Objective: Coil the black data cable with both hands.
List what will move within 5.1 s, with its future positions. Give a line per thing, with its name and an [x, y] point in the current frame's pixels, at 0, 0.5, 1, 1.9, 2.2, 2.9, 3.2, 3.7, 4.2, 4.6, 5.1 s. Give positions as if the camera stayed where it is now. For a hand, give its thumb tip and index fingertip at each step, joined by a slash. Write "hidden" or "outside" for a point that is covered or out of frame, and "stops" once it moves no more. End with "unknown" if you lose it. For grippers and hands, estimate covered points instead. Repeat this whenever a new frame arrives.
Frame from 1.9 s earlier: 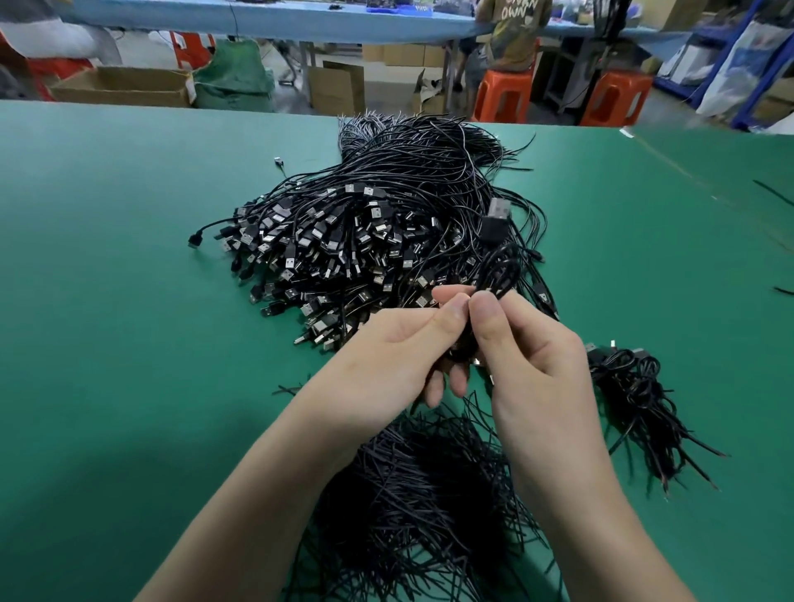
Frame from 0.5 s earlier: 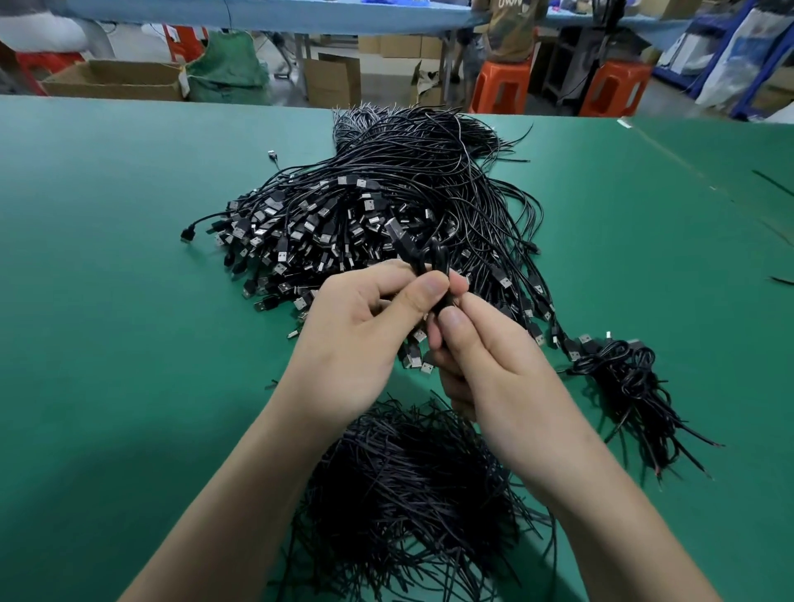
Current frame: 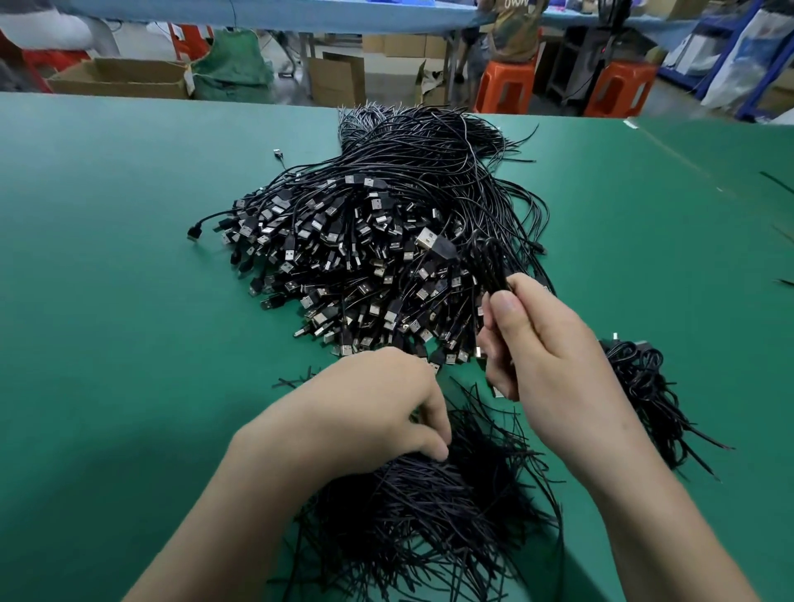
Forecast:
black USB data cable: [491, 273] [503, 268] [478, 271] [457, 297] [470, 312] [442, 324] [458, 342] [491, 318] [485, 306] [484, 315] [501, 321]
left hand: [452, 448]/[450, 443] [431, 388]/[426, 402] [437, 303]/[468, 282] [459, 323]/[458, 309] [463, 323]/[461, 341] [448, 292]/[463, 322] [481, 312]/[486, 358] [455, 291]/[497, 288] [476, 311]/[498, 284] [493, 321]/[499, 309] [458, 309]/[496, 289]
right hand: [494, 291]/[491, 335] [506, 286]/[501, 332] [480, 290]/[472, 342] [462, 316]/[454, 368] [465, 327]/[455, 396] [470, 311]/[485, 289] [477, 302]/[484, 319] [501, 284]/[505, 304] [493, 296]/[496, 308] [503, 287]/[505, 304] [489, 301]/[497, 303]

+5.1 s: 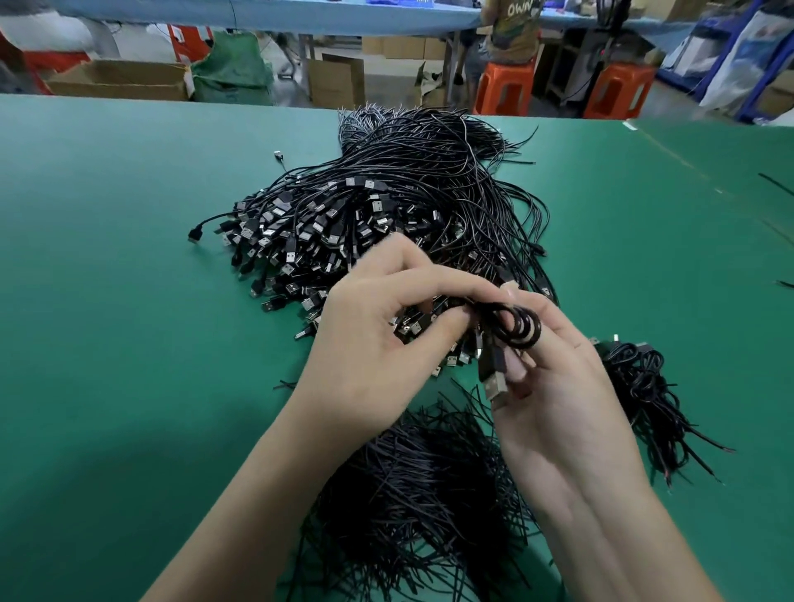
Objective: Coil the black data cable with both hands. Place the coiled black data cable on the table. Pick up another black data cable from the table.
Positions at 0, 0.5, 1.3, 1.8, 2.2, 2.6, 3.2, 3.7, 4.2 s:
black USB data cable: [502, 323] [485, 285] [512, 334] [628, 359] hidden hidden hidden hidden hidden
black USB data cable: hidden hidden hidden hidden [391, 220] [412, 246] [483, 338] [483, 334] [488, 374]
left hand: [459, 311]/[497, 291] [475, 320]/[472, 246] [445, 337]/[499, 312] [410, 219]/[389, 223] [378, 209]/[353, 232] [420, 252]/[386, 297] [530, 403]/[476, 430] [435, 310]/[465, 261] [453, 343]/[449, 363]
right hand: [490, 303]/[499, 305] [494, 295]/[496, 311] [513, 293]/[509, 303] [629, 326]/[646, 341] [573, 315]/[583, 328] [545, 288]/[521, 329] [491, 309]/[440, 331] [489, 339]/[448, 363] [471, 355]/[446, 432]

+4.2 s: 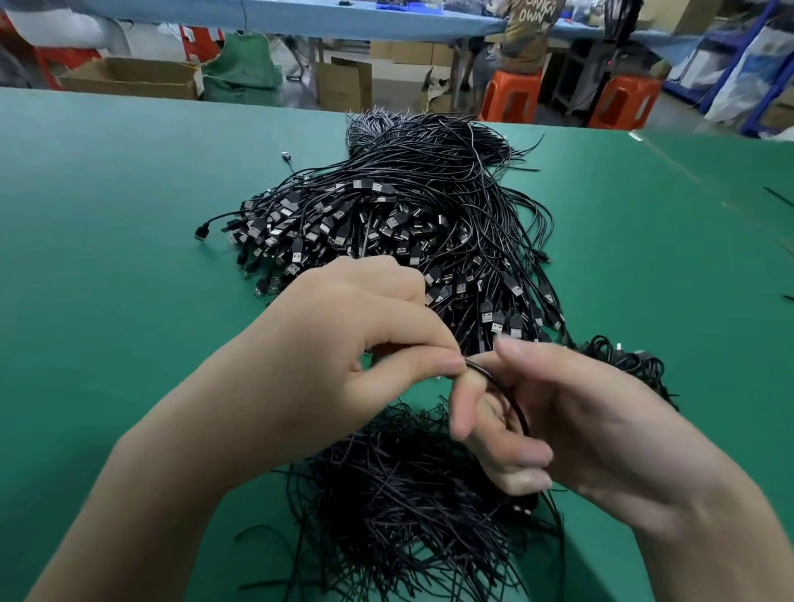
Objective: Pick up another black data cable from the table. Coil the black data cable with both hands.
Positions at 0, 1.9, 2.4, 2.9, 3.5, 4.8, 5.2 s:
black USB data cable: [493, 379] [542, 366] [469, 346] [559, 340] [475, 353] [454, 351] [453, 344]
right hand: [477, 359]/[450, 435] [624, 257]/[536, 270] unknown

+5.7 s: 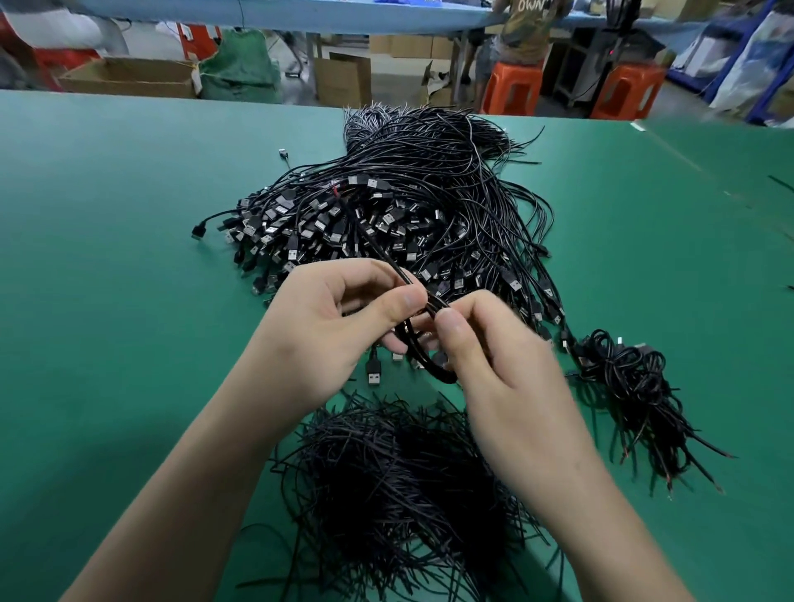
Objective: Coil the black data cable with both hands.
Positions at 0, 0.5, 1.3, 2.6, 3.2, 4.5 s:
black USB data cable: [424, 329] [426, 319] [444, 328] [489, 308] [447, 337] [448, 309]
left hand: [421, 296]/[425, 312] [426, 288]/[425, 311] [454, 298]/[478, 308] [449, 298]/[473, 297] [441, 307]/[473, 311] [426, 283]/[442, 281]
right hand: [440, 314]/[430, 344] [418, 337]/[411, 386] [454, 319]/[423, 386] [491, 281]/[480, 336] [460, 302]/[462, 393] [451, 318]/[461, 373]

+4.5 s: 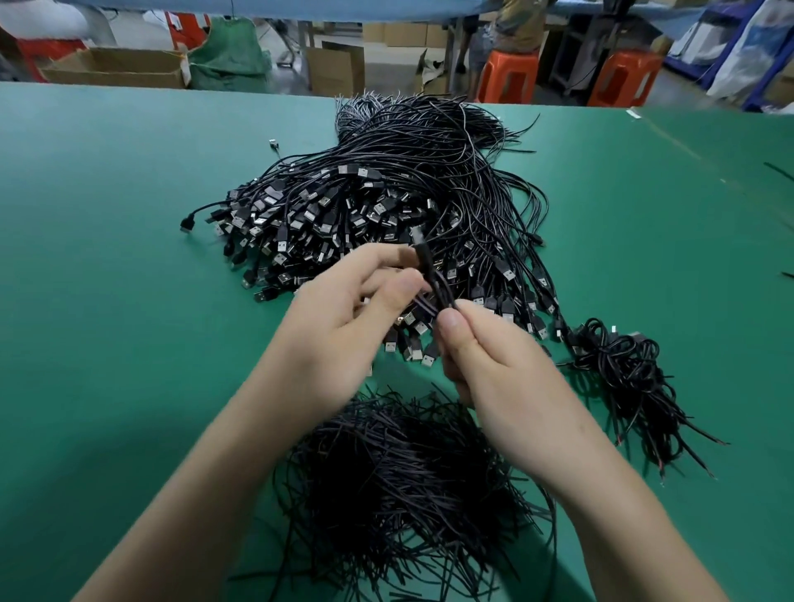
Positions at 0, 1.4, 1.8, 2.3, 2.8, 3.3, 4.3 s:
black USB data cable: [437, 298] [440, 278] [465, 273] [443, 292] [440, 303] [410, 296] [484, 293]
black twist tie: hidden hidden hidden [455, 316] [453, 323] [428, 292] hidden
left hand: [414, 271]/[431, 270] [414, 296]/[434, 300] [420, 290]/[447, 303] [437, 316]/[426, 346] [434, 314]/[441, 335] [416, 282]/[431, 315] [456, 303]/[482, 269]
right hand: [440, 307]/[451, 363] [441, 295]/[456, 350] [466, 279]/[449, 337] [441, 307]/[419, 361] [436, 320]/[450, 384] [428, 306]/[411, 316] [480, 297]/[479, 303]

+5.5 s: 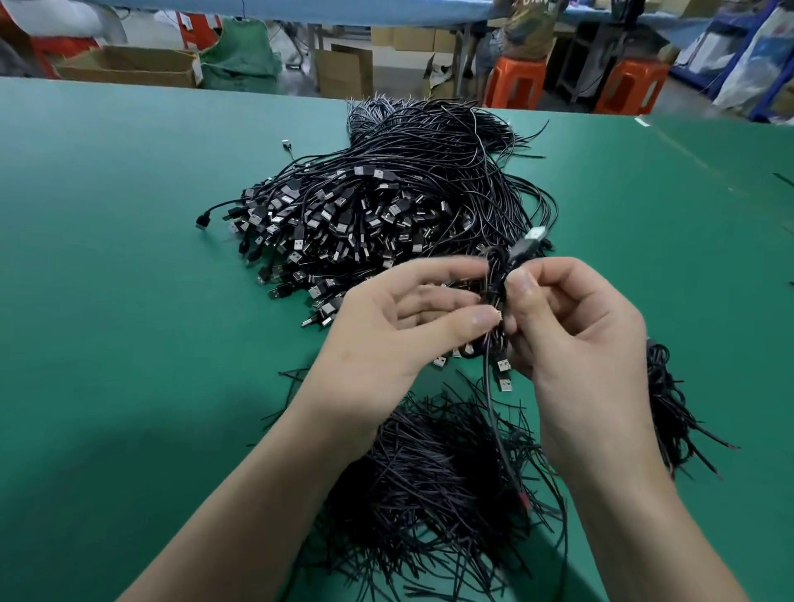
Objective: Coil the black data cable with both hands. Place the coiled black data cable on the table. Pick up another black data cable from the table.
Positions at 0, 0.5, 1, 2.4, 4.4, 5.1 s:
black USB data cable: [498, 298] [496, 310] [477, 292] [625, 353] hidden hidden
black USB data cable: hidden hidden hidden hidden [527, 313] [500, 371]
left hand: [494, 326]/[489, 276] [465, 311]/[503, 279] [474, 315]/[457, 233] [391, 229]/[380, 209] [499, 338]/[529, 376] [480, 257]/[457, 307]
right hand: [511, 270]/[506, 292] [490, 302]/[486, 297] [488, 286]/[480, 306] [623, 321]/[630, 342] [645, 215]/[607, 260] [497, 291]/[443, 388]

